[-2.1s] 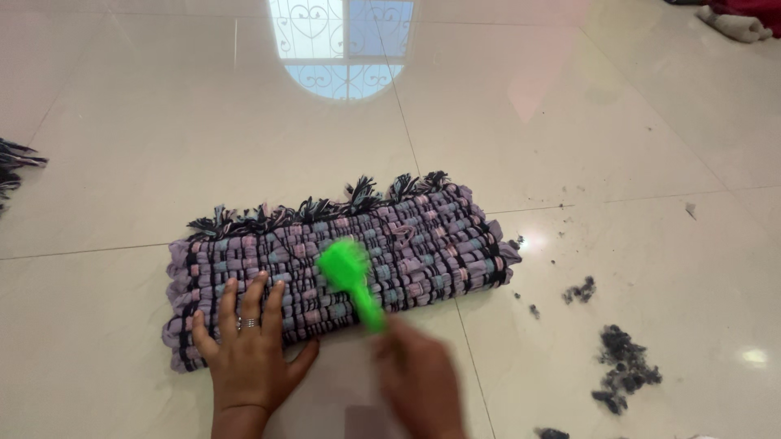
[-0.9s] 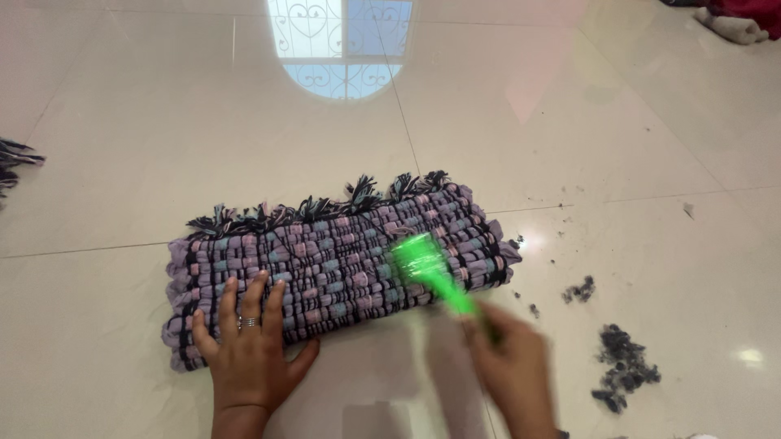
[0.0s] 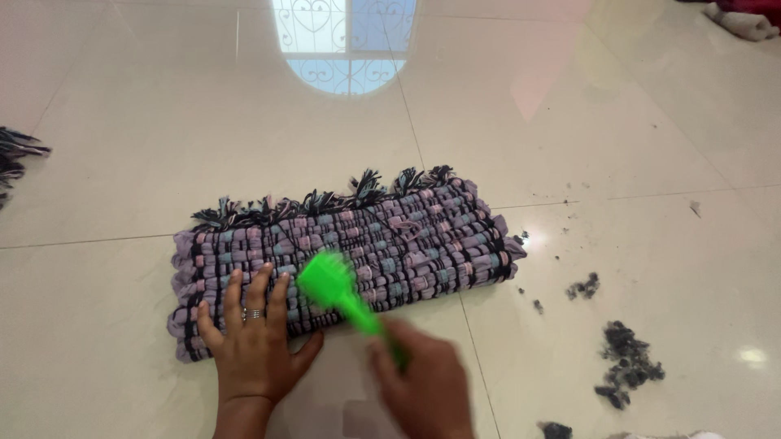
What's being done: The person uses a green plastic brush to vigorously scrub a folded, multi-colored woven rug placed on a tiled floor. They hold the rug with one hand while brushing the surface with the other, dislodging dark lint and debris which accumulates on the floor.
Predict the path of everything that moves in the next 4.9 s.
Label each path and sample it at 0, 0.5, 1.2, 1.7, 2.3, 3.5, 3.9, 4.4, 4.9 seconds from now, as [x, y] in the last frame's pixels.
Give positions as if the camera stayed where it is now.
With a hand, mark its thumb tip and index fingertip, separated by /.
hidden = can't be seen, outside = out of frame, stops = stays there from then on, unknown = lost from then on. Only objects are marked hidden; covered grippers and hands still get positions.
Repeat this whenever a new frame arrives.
green plastic brush: [351, 306] [393, 299] [351, 302] [364, 313] [368, 310] [474, 272] [469, 276] [338, 323] [365, 284]
folded purple woven rug: [343, 263] [344, 265] [328, 255] [330, 252] stops
right hand: [382, 340]/[393, 316] [415, 331]/[420, 314] [370, 345]/[373, 339] [391, 341]/[411, 350] [387, 327]/[411, 328] [491, 287]/[506, 291] [481, 286]/[504, 293] [356, 333]/[380, 342] [388, 314]/[400, 299]

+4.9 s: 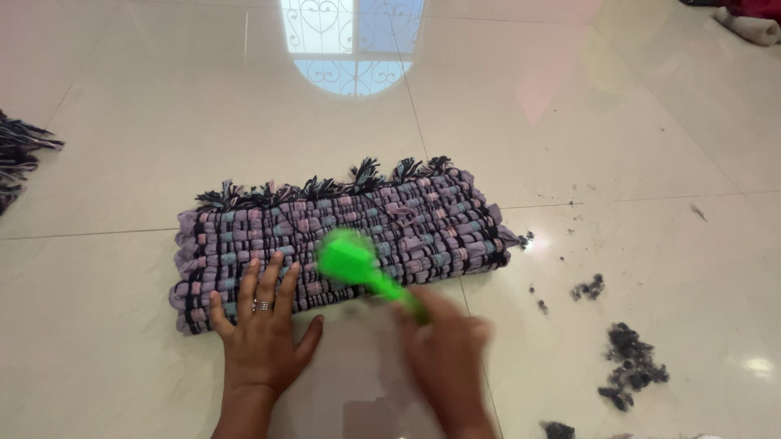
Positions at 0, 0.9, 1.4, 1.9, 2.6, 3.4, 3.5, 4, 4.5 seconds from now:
green plastic brush: [375, 279] [476, 254] [490, 253] [389, 282] [464, 248] [419, 285] [490, 283] [445, 282] [382, 320]
folded purple woven rug: [339, 245] [340, 245] [341, 247] [340, 247] [337, 248] [318, 255] stops
right hand: [397, 308]/[408, 295] [481, 276]/[489, 264] [501, 274]/[508, 272] [418, 302]/[425, 284] [470, 272]/[473, 271] [438, 311]/[442, 293] [510, 298]/[514, 289] [473, 298]/[481, 287] [408, 332]/[416, 323]

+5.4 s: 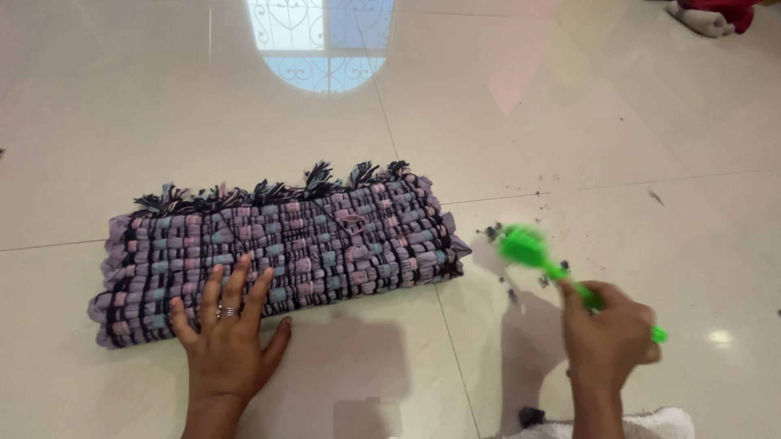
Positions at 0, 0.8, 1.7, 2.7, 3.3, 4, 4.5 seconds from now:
green plastic brush: [559, 272] [440, 259] [464, 268] [392, 288] [393, 292] [355, 302] [355, 317]
right hand: [560, 287]/[579, 291] [460, 273]/[471, 272] [482, 275]/[497, 273] [411, 298]/[425, 288] [412, 301]/[424, 290] [379, 309]/[393, 300] [372, 320]/[386, 311]

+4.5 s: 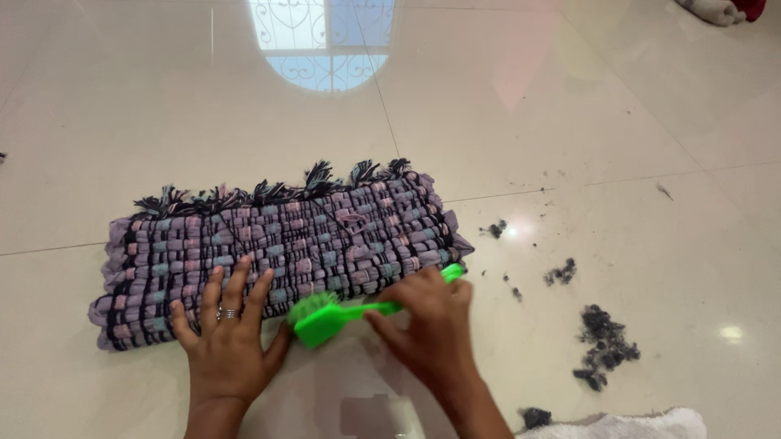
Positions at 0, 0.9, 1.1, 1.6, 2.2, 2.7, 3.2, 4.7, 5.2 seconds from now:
green plastic brush: [358, 312] [498, 244] [498, 242] [364, 313] [403, 266] [419, 259] [420, 271] [380, 298] [359, 281]
folded purple woven rug: [278, 256] [277, 262] [281, 258] [245, 281] [242, 272] stops
left hand: [288, 322]/[266, 273] [345, 317]/[314, 269] [392, 310]/[364, 257] [313, 336]/[271, 307] [318, 326]/[278, 284] stops
right hand: [375, 315]/[388, 306] [511, 260]/[521, 273] [510, 255]/[513, 270] [395, 313]/[397, 299] [417, 281]/[428, 269] [432, 275]/[444, 261] [440, 283]/[449, 269] [414, 305]/[420, 297] [393, 307]/[391, 288]

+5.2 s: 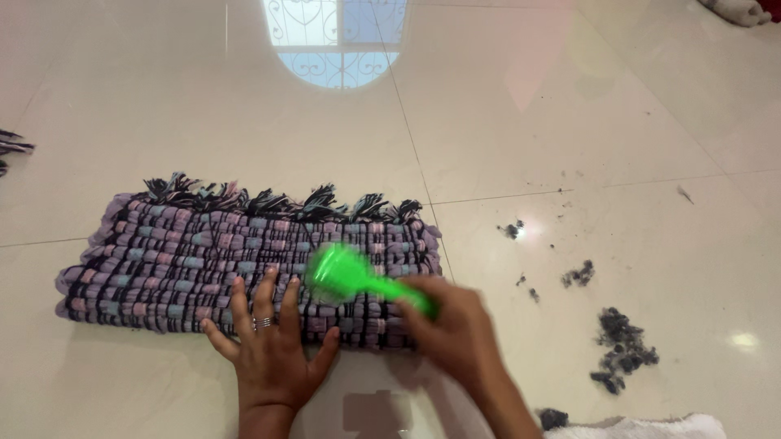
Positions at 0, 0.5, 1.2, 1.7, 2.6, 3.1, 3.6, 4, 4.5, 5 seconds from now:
green plastic brush: [372, 284] [414, 257] [369, 291] [374, 278] [469, 256] [444, 263] [405, 270] [458, 256] [509, 246] [492, 260]
folded purple woven rug: [259, 272] [259, 272] [262, 272] [260, 270] [260, 267] [261, 269] [265, 281] [262, 295] [263, 288] [247, 290]
left hand: [333, 330]/[294, 285] [332, 328]/[294, 286] [334, 329]/[295, 285] [332, 326]/[294, 283] [333, 323]/[303, 282] [332, 312]/[302, 279] [372, 309]/[319, 239] [338, 343]/[302, 254] [339, 323]/[302, 248] [459, 241]/[479, 214]
right hand: [407, 312]/[405, 292] [438, 282]/[444, 264] [393, 304]/[397, 285] [409, 294]/[411, 275] [500, 273]/[501, 262] [468, 281]/[472, 271] [429, 291]/[433, 275] [477, 278]/[486, 266] [541, 266]/[534, 266] [529, 280]/[518, 285]

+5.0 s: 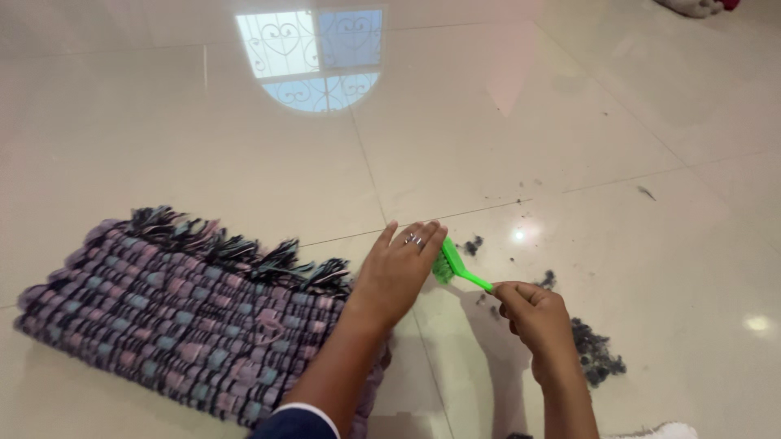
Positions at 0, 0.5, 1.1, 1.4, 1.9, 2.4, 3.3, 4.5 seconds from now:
green plastic brush: [463, 272] [478, 281] [526, 268] [523, 271] [497, 278] [503, 272] [512, 275] [513, 274]
left hand: [422, 258]/[439, 229] [435, 252]/[438, 253] [451, 252]/[451, 269] [458, 271]/[464, 236] [478, 258]/[470, 235] [470, 238]/[467, 237] [484, 244]/[481, 230] [476, 252]/[469, 249]
right hand: [500, 291]/[491, 296] [494, 292]/[492, 294] [538, 288]/[529, 292] [536, 289]/[531, 290] [511, 292]/[500, 296] [512, 285]/[497, 291] [524, 288]/[513, 291] [523, 289]/[510, 294]

